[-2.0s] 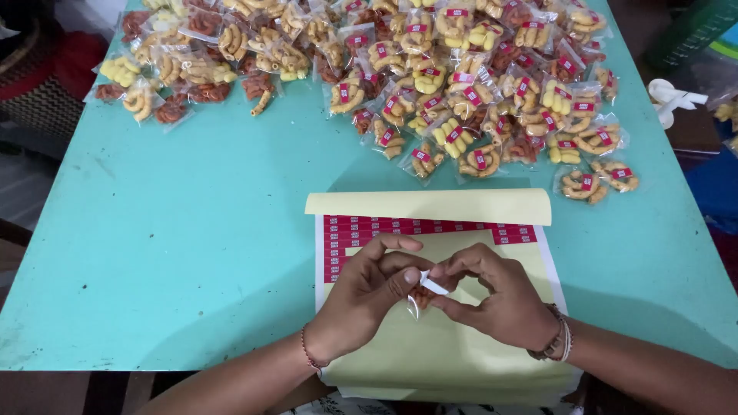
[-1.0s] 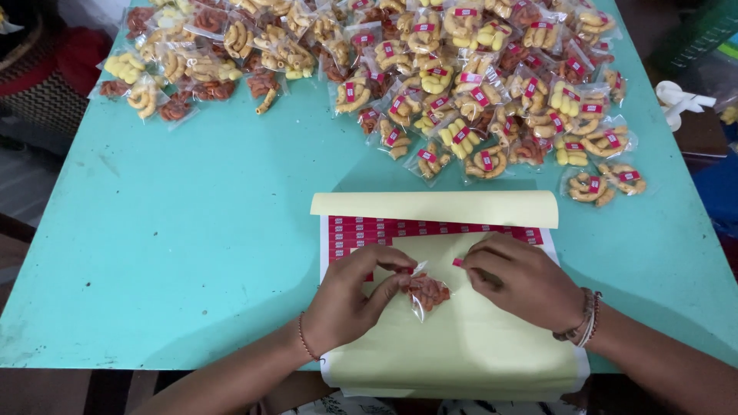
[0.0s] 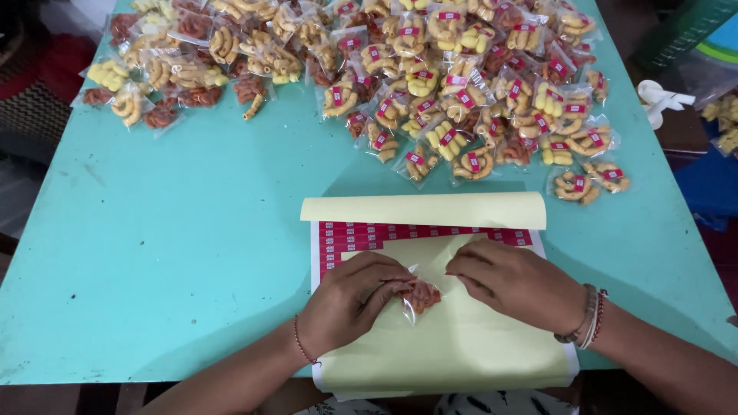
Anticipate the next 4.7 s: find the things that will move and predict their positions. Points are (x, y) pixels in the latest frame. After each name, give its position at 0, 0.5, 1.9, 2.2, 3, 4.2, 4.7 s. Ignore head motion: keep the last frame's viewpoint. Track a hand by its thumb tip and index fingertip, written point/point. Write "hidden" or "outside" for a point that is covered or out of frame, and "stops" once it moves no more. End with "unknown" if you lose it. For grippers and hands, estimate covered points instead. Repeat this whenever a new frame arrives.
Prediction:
small red label sticker: (392, 280) (391, 284) (421, 291) (420, 292) (422, 292) stops
left hand: (399, 286)/(409, 276) (387, 287)/(409, 277) (421, 319)/(403, 267) (419, 313)/(409, 271) (421, 315)/(414, 276) stops
right hand: (463, 278)/(450, 273) (470, 297)/(447, 273) (430, 289)/(432, 270) (431, 288)/(432, 272) (429, 297)/(432, 285) (427, 298)/(433, 290) (421, 304)/(433, 290)

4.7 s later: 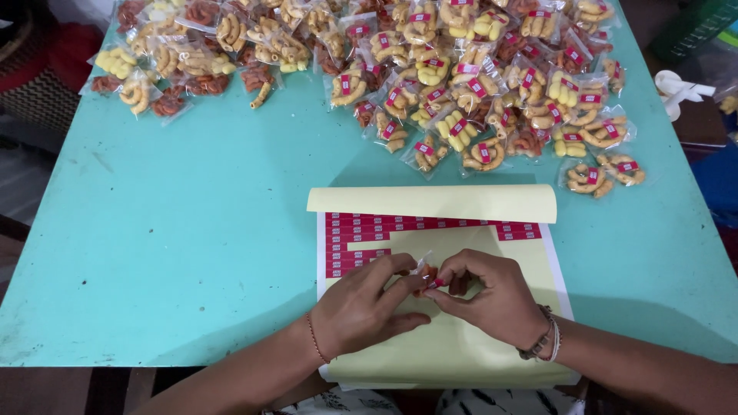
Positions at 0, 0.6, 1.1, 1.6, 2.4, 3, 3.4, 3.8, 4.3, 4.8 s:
left hand: (429, 312)/(422, 277) (415, 296)/(425, 263) (420, 295)/(427, 259) (415, 293)/(425, 272) (417, 296)/(426, 272) (418, 300)/(428, 274) (412, 296)/(421, 266) (414, 295)/(418, 254) (422, 298)/(417, 284) (431, 321)/(418, 285)
right hand: (428, 297)/(441, 283) (428, 298)/(440, 285) (430, 295)/(439, 289) (435, 297)/(451, 281) (438, 297)/(455, 274) (439, 296)/(439, 280) (436, 296)/(440, 280) (439, 293)/(439, 281) (443, 296)/(444, 288) (443, 300)/(443, 289)

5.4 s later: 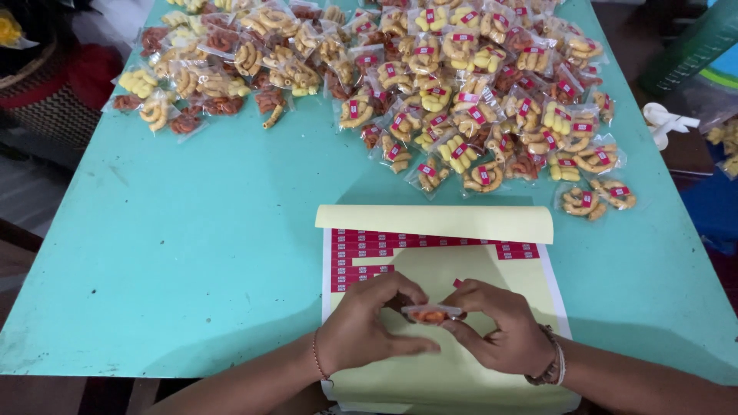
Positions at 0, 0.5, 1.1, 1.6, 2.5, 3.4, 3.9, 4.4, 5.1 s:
clear packet of red-orange snacks: (432, 315) (536, 204) hidden hidden hidden hidden hidden hidden hidden
clear packet of golden curled snacks: (216, 85) (216, 85) (216, 85) (216, 85) (216, 85) (216, 85) (244, 109) (276, 136) (436, 287)
small red label sticker: (458, 282) (458, 282) (458, 282) (458, 282) (456, 285) (453, 275) (453, 264) (454, 255) (474, 242)
left hand: (435, 352)/(422, 306) (428, 380)/(439, 343) (428, 400)/(431, 346) (420, 381)/(426, 342) (422, 380)/(429, 342) (259, 115)/(272, 104) (212, 99)/(206, 73) (279, 153)/(257, 130) (441, 312)/(430, 264)
right hand: (444, 325)/(444, 310) (560, 205)/(555, 200) outside/(491, 23) (451, 278)/(440, 265) (459, 290)/(457, 283) (457, 274)/(463, 275) (455, 269)/(460, 267) (461, 261)/(459, 251) (479, 240)/(483, 239)

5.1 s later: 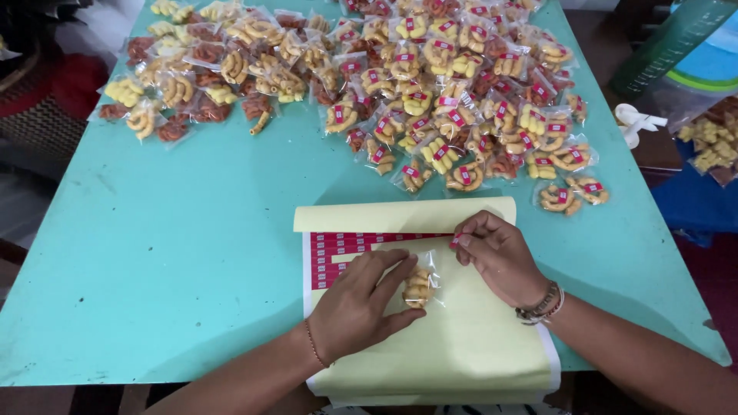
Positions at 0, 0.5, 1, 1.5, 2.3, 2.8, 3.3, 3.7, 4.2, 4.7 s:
clear packet of golden curled snacks: (420, 285) (407, 280) (398, 271) (378, 269) (395, 265) (414, 260) (415, 261) (413, 265) stops
small red label sticker: (455, 241) (453, 248) (446, 254) (443, 257) (443, 305) (436, 264) (420, 277) (417, 282) stops
left hand: (425, 309)/(413, 263) (414, 303)/(410, 255) (402, 293)/(405, 246) (407, 305)/(380, 248) (394, 276)/(381, 257) (401, 284)/(402, 255) (404, 290)/(413, 252) stops
right hand: (461, 239)/(465, 237) (458, 243)/(462, 241) (454, 251)/(445, 242) (450, 254)/(447, 249) (451, 300)/(451, 298) (445, 262)/(443, 258) (428, 280)/(429, 271) (424, 286)/(426, 277) stops

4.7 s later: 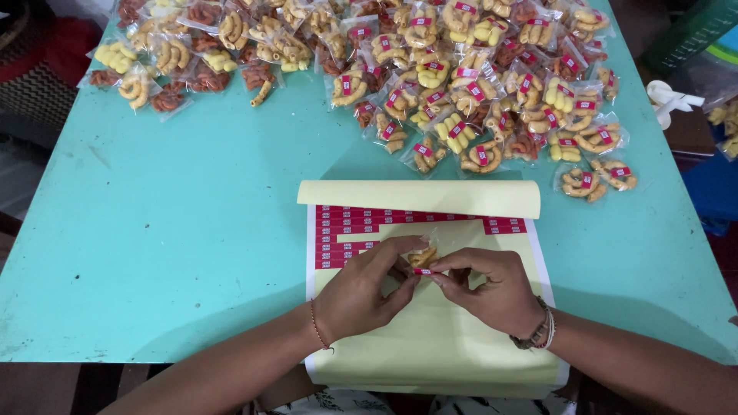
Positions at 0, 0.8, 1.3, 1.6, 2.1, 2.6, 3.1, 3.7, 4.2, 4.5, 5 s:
left hand: (413, 281)/(423, 244) (411, 280)/(423, 249) (411, 278)/(425, 253) (411, 278)/(424, 253) (412, 276)/(425, 254) (413, 275)/(425, 254) (412, 276)/(426, 256) (412, 275)/(425, 258) (413, 274)/(426, 259) (411, 274)/(427, 261) (409, 277)/(431, 264)

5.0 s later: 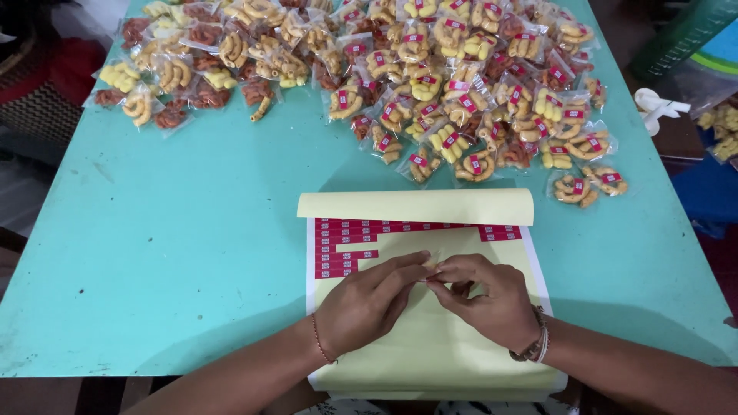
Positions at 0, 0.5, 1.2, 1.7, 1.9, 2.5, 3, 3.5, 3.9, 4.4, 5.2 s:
clear packet of golden curled snacks: (432, 267) (432, 268) (431, 270) (427, 276) (421, 279) (421, 283) (424, 291) (435, 261) (501, 188) (521, 37) hidden
small red label sticker: (429, 279) hidden hidden hidden hidden hidden hidden (435, 266) (501, 191) (519, 35) hidden
left hand: (407, 285)/(427, 272) (404, 284)/(427, 273) (406, 286)/(428, 279) (404, 286)/(425, 274) (402, 287)/(415, 264) (413, 294)/(421, 269) (411, 296)/(420, 269) (385, 267)/(399, 233) (398, 304)/(413, 305) (285, 209)/(302, 201) (136, 154)/(144, 145)
right hand: (433, 287)/(441, 270) (434, 286)/(447, 266) (436, 284)/(446, 253) (430, 287)/(433, 265) (429, 284)/(430, 264) (432, 296)/(437, 290) (436, 295)/(443, 297) (455, 268)/(458, 269) (529, 193)/(517, 201) (537, 41)/(531, 46) (464, 36)/(473, 31)

